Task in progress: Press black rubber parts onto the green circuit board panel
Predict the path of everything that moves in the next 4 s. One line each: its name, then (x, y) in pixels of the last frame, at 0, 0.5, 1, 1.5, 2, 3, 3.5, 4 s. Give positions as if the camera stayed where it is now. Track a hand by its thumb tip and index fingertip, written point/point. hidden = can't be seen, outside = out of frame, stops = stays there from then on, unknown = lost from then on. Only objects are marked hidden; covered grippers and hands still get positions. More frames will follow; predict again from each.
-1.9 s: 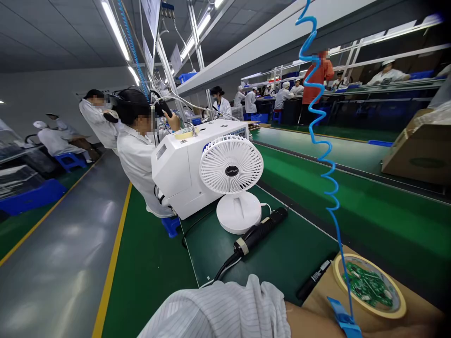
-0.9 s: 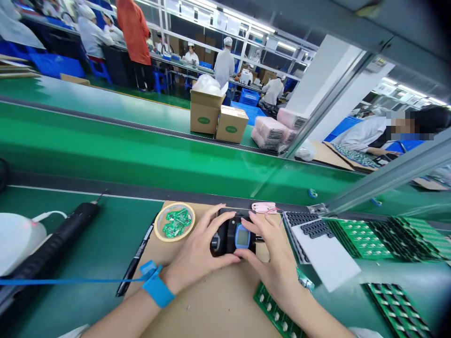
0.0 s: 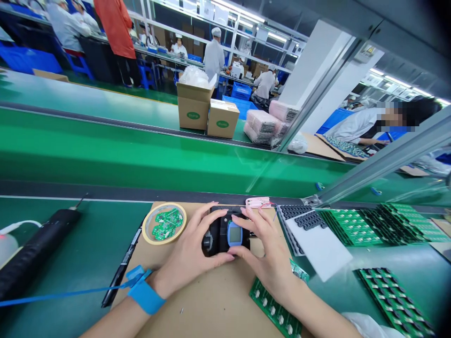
blue-framed display module: (235, 234) (243, 234) (247, 233) (244, 237) (229, 176) (283, 197) stops
left hand: (227, 250)/(225, 213) (227, 244)/(226, 213) (231, 244)/(227, 212) (230, 247)/(227, 213) (231, 253)/(227, 215) (195, 270)/(194, 269) (179, 334)/(179, 329) (187, 289)/(187, 302)
right hand: (234, 241)/(245, 209) (231, 235)/(245, 203) (229, 236)/(240, 205) (231, 237)/(229, 218) (227, 181)/(229, 177) (315, 232)/(311, 232) unknown

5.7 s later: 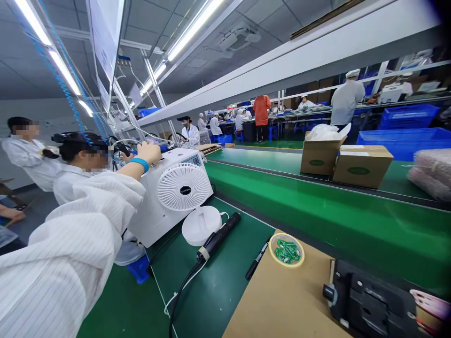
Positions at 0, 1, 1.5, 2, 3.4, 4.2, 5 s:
left hand: (169, 155)/(163, 152) outside/(354, 329) outside outside outside outside outside

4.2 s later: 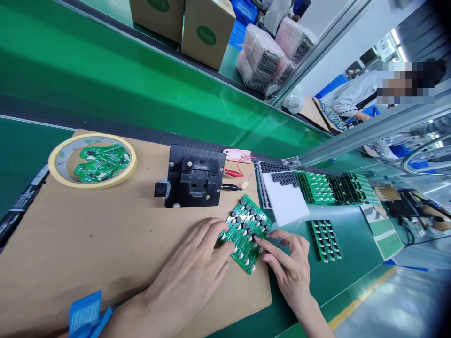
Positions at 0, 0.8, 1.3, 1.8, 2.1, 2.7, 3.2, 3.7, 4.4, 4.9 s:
small round black rubber part: (254, 238) (269, 246) (247, 279) (244, 279) (247, 290) (269, 240) (262, 241) (261, 241) (259, 243) (258, 246)
left hand: (220, 256)/(229, 257) (222, 253)/(229, 254) (247, 279)/(258, 274) (248, 275)/(246, 286) (261, 297)/(251, 301) (236, 261)/(244, 262) (230, 258)/(236, 268) (227, 258)/(233, 269) (225, 260)/(233, 271) (223, 263)/(234, 272)
right hand: (267, 251)/(257, 238) (274, 248)/(272, 248) (246, 279)/(241, 284) (251, 285)/(247, 280) (255, 298)/(251, 289) (273, 243)/(271, 242) (268, 243)/(266, 241) (268, 245)/(263, 241) (276, 260)/(260, 243) (235, 153)/(228, 147)

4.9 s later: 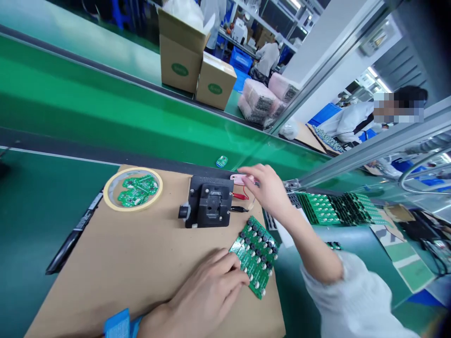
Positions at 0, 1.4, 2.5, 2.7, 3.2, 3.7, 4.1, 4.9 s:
blue-framed display module: (222, 161) (211, 206) (219, 203) (219, 203) (223, 203) (221, 204) (241, 156) (303, 164)
blue-framed display module: hidden (88, 108) (88, 108) (88, 108) (88, 108) (88, 108) (88, 108) (169, 143)
left hand: (236, 282)/(247, 292) (210, 224)/(208, 182) (209, 217)/(210, 184) (208, 217)/(210, 185) (209, 217)/(211, 185) (211, 217)/(211, 184) (210, 222)/(209, 186) (208, 232)/(207, 190)
right hand: (243, 178)/(237, 173) (208, 218)/(210, 192) (211, 214)/(229, 177) (206, 212)/(227, 175) (207, 209)/(226, 175) (207, 209)/(225, 173) (239, 157)/(233, 145) (180, 158)/(170, 149)

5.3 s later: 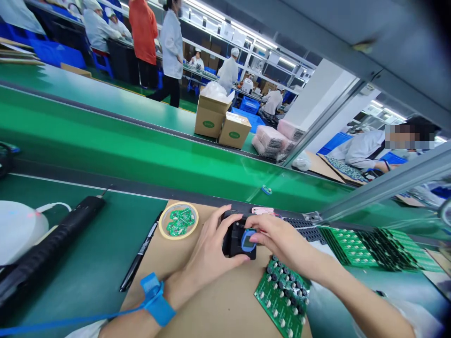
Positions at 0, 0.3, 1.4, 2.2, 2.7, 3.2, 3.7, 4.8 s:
blue-framed display module: (248, 240) (248, 239) (259, 231) (260, 233) (252, 236) (247, 235) (244, 186) hidden
blue-framed display module: (13, 148) (13, 148) (13, 148) (13, 148) (13, 148) (13, 148) (13, 148) (229, 192)
left hand: (240, 256)/(240, 219) (240, 255)/(240, 218) (240, 246)/(241, 217) (240, 246)/(242, 215) (244, 252)/(242, 217) (236, 249)/(240, 217) (241, 258)/(241, 218) (243, 259)/(242, 219)
right hand: (252, 229)/(247, 228) (249, 236)/(245, 224) (240, 240)/(255, 211) (238, 241)/(245, 214) (240, 236)/(241, 208) (248, 246)/(235, 237) (242, 185)/(244, 184) (243, 184)/(239, 185)

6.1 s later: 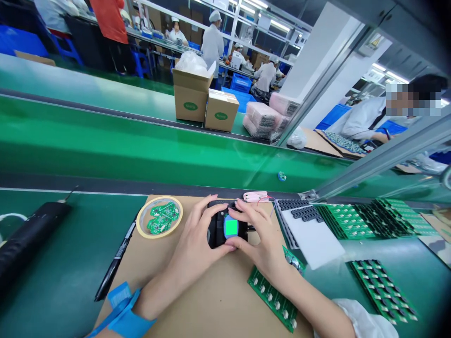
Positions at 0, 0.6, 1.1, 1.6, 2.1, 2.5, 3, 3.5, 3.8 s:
blue-framed display module: (231, 226) (240, 225) (245, 204) (270, 183) stops
small round black rubber part: hidden hidden hidden hidden (321, 215) (331, 216) (262, 268) (258, 268) (256, 273)
left hand: (227, 238)/(226, 208) (231, 237)/(228, 206) (231, 238)/(226, 205) (231, 232)/(225, 202) (233, 231)/(227, 202) (234, 233)/(227, 202) (235, 240)/(228, 207) (236, 245)/(229, 207) (236, 245)/(229, 207)
right hand: (227, 233)/(237, 201) (227, 231)/(235, 198) (245, 203)/(235, 188) (259, 182)/(257, 175) (322, 218)/(319, 218) (330, 213)/(328, 218) (267, 268)/(264, 267) (262, 270)/(259, 266) (262, 273)/(258, 270)

